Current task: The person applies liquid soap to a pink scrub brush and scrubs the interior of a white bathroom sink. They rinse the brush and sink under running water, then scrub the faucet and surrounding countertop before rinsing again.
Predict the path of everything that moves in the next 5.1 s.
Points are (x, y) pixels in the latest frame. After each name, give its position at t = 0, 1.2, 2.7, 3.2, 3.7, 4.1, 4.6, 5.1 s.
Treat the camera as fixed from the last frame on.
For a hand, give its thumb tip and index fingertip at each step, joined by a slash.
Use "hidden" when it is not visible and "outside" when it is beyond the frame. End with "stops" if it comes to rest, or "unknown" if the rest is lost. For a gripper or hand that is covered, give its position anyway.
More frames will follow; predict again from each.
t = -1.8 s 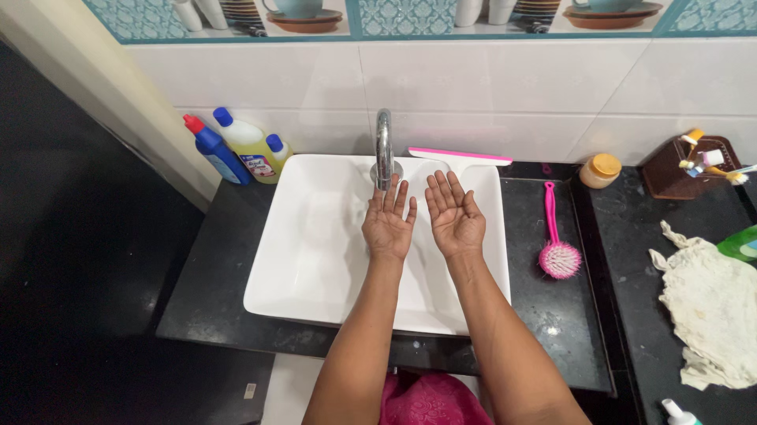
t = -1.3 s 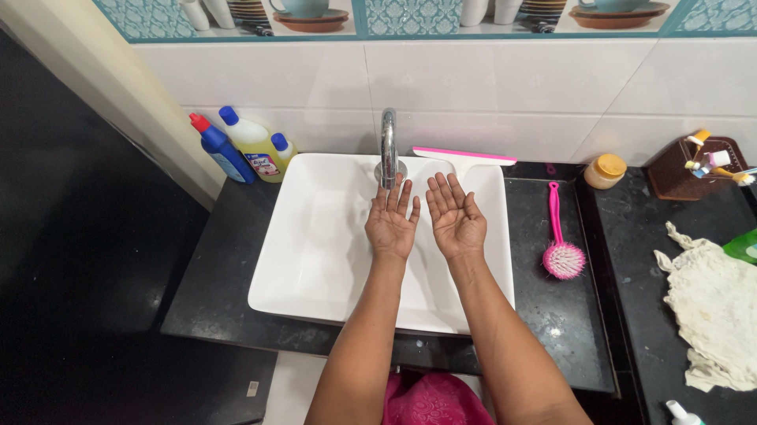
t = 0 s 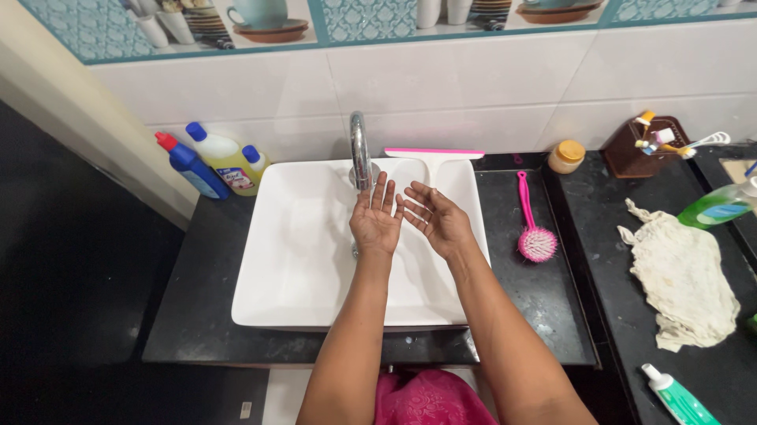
pink scrub brush: (531, 222) (531, 222) (547, 194) (364, 275) (381, 256) stops
small bottle of yellow liquid: (257, 166) (257, 166) (257, 166) (257, 166) (249, 166) (248, 172) (262, 177) (358, 246)
blue bottle cap: (251, 153) (251, 153) (251, 153) (251, 153) (238, 150) (239, 158) (248, 188) (339, 252)
left hand: (363, 190)/(371, 178) (368, 242)/(370, 241) (331, 239)/(338, 235) (305, 223)/(311, 215) (251, 166)/(238, 157) (255, 157)/(240, 161) (265, 197)/(252, 171) (331, 262)/(336, 234)
right hand: (436, 189)/(413, 185) (417, 205)/(414, 200) (528, 184)/(534, 178) (369, 287)/(353, 274) (370, 280)/(369, 263) (334, 275)/(334, 262) (312, 251)/(307, 203) (348, 258)/(361, 227)

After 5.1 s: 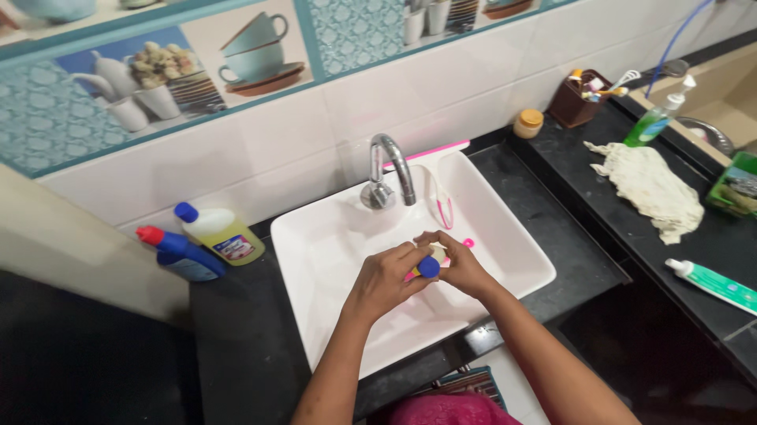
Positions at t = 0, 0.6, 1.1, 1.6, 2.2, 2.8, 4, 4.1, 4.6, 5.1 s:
small bottle of yellow liquid: (433, 256) (470, 263) (467, 258) (468, 251) (465, 256) (491, 240) (477, 248) (479, 247) (566, 201) (587, 217)
blue bottle cap: (428, 267) (448, 238) (451, 236) (448, 232) (433, 230) (419, 250) (437, 254) (439, 253) (458, 217) (474, 178)
left hand: (433, 278)/(430, 249) (442, 248)/(437, 224) (456, 241)/(447, 230) (433, 252)/(433, 212) (444, 221)/(424, 236) (421, 264)/(418, 240) (444, 270)/(439, 248) (445, 270)/(440, 247) (464, 227)/(451, 208) (476, 188)/(468, 176)
right hand: (421, 274)/(420, 240) (463, 280)/(472, 252) (458, 272)/(468, 248) (460, 267)/(474, 243) (461, 272)/(474, 248) (494, 254)/(500, 231) (492, 254)/(489, 235) (492, 253)/(490, 234) (550, 207)/(573, 194) (575, 221)/(594, 211)

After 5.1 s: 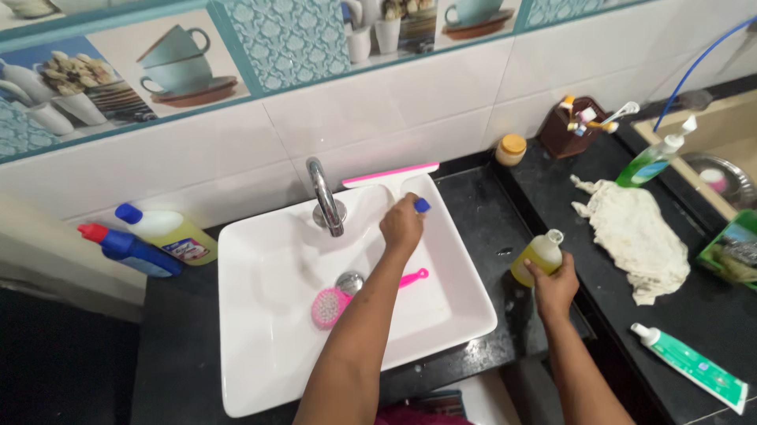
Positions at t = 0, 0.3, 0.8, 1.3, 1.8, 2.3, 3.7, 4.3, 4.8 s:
small bottle of yellow liquid: (537, 259) (527, 249) (513, 254) (513, 254) (513, 254) (536, 244) (473, 241) (469, 247) (501, 248)
blue bottle cap: (421, 205) (445, 282) (310, 349) (360, 319) (409, 289) (459, 258) (429, 248) (429, 248) (266, 304)
left hand: (424, 216)/(416, 202) (444, 294)/(438, 274) (307, 361)/(303, 343) (235, 234)/(240, 235) (252, 297)/(247, 288) (463, 276)/(464, 253) (441, 262)/(428, 242) (441, 263)/(430, 243) (275, 310)/(248, 300)
right hand: (526, 261)/(548, 252) (519, 255)/(539, 243) (539, 266)/(546, 251) (392, 299)/(376, 294) (463, 275)/(484, 256) (522, 252)/(546, 236) (478, 245)/(472, 225) (475, 253)/(471, 230) (493, 250)/(510, 234)

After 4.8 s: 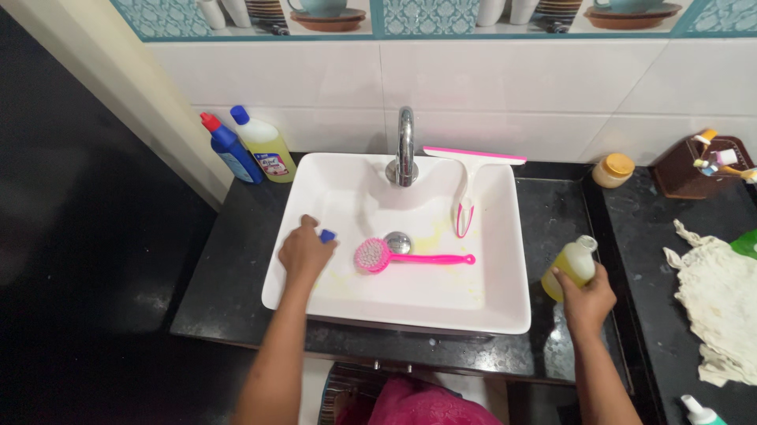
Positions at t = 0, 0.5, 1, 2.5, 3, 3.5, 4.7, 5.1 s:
small bottle of yellow liquid: (569, 269) (583, 278) (583, 278) (578, 288) (580, 277) stops
blue bottle cap: (326, 237) (359, 163) (388, 158) hidden (602, 259) stops
pink and white squeegee: (471, 175) (471, 175) (471, 175) (471, 175) (471, 175) (473, 172) (534, 225) (534, 225)
left hand: (333, 244)/(314, 227) (359, 170)/(354, 155) (383, 164)/(386, 154) (603, 284)/(605, 278) (559, 225)/(577, 202) (479, 208)/(465, 193) (434, 244)/(438, 238) (426, 265)/(427, 267)
right hand: (558, 270)/(584, 262) (592, 304)/(631, 281) (550, 301)/(551, 273) (579, 293)/(601, 283) (582, 290)/(604, 280) (620, 313)/(662, 300) (571, 283)/(572, 268) (495, 247)/(497, 235)

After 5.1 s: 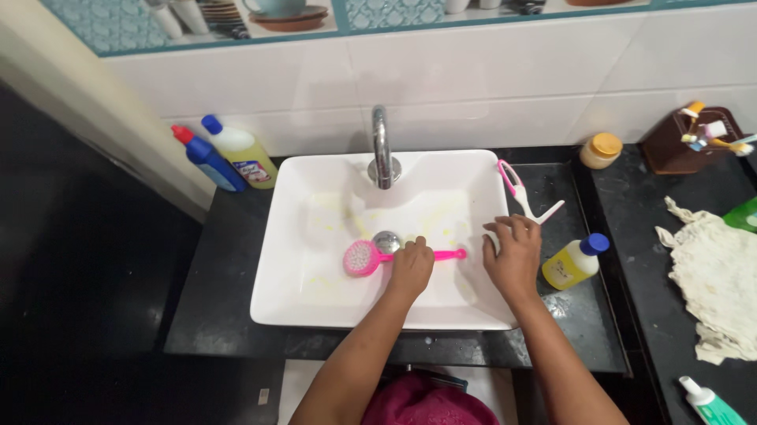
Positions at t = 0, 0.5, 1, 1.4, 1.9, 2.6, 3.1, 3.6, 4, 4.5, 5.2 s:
pink scrub brush: (394, 256) (435, 253) (482, 264) (452, 223) (434, 219) (337, 293) (391, 301) (481, 313) (316, 300) (322, 283) (321, 283)
left hand: (421, 260)/(422, 262) (443, 270)/(447, 261) (346, 228)/(355, 222) (334, 236)/(342, 229) (314, 246)/(322, 241) (310, 240)/(317, 233) (296, 235)/(302, 229) (288, 235)/(295, 235) (280, 236)/(287, 236) (266, 240)/(275, 232) (265, 235)/(269, 224)
right hand: (488, 239)/(489, 227) (471, 253)/(455, 267) (495, 279)/(494, 275) (472, 238)/(467, 229) (447, 231)/(449, 224) (360, 321)/(358, 300) (426, 318)/(417, 301) (513, 330)/(512, 322) (341, 321)/(336, 302) (352, 296)/(342, 275) (361, 299)/(345, 276)

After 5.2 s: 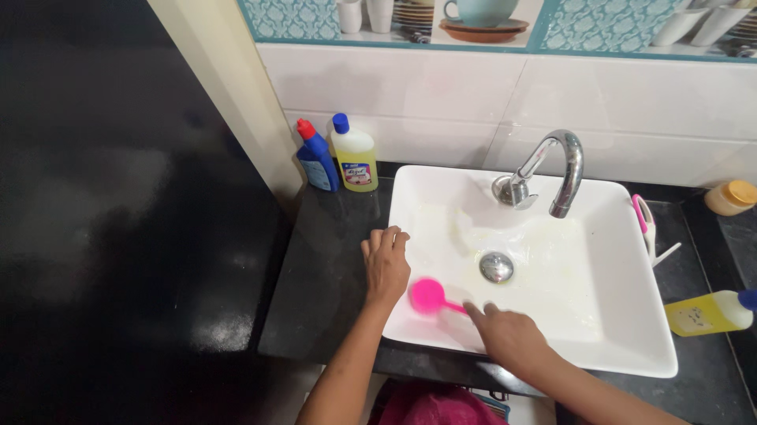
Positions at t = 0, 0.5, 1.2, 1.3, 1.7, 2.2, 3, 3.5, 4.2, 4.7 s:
pink scrub brush: (457, 307) (504, 246) (486, 283) (517, 324) (554, 295) (511, 283) (543, 263) (549, 300) (579, 261) (654, 377)
left hand: (399, 247)/(406, 236) (402, 249)/(406, 239) (412, 255)/(415, 248) (412, 255)/(416, 248) (430, 248)/(433, 245) (429, 241)/(436, 236) (433, 240)/(439, 234) (434, 240)/(440, 234) (436, 236)/(445, 229) (435, 235)/(444, 228)
right hand: (490, 329)/(470, 301) (532, 270)/(515, 241) (510, 310)/(495, 282) (541, 362)/(529, 321) (573, 326)/(569, 305) (524, 301)/(511, 276) (558, 285)/(539, 259) (557, 313)/(544, 289) (585, 271)/(581, 255) (654, 413)/(657, 403)

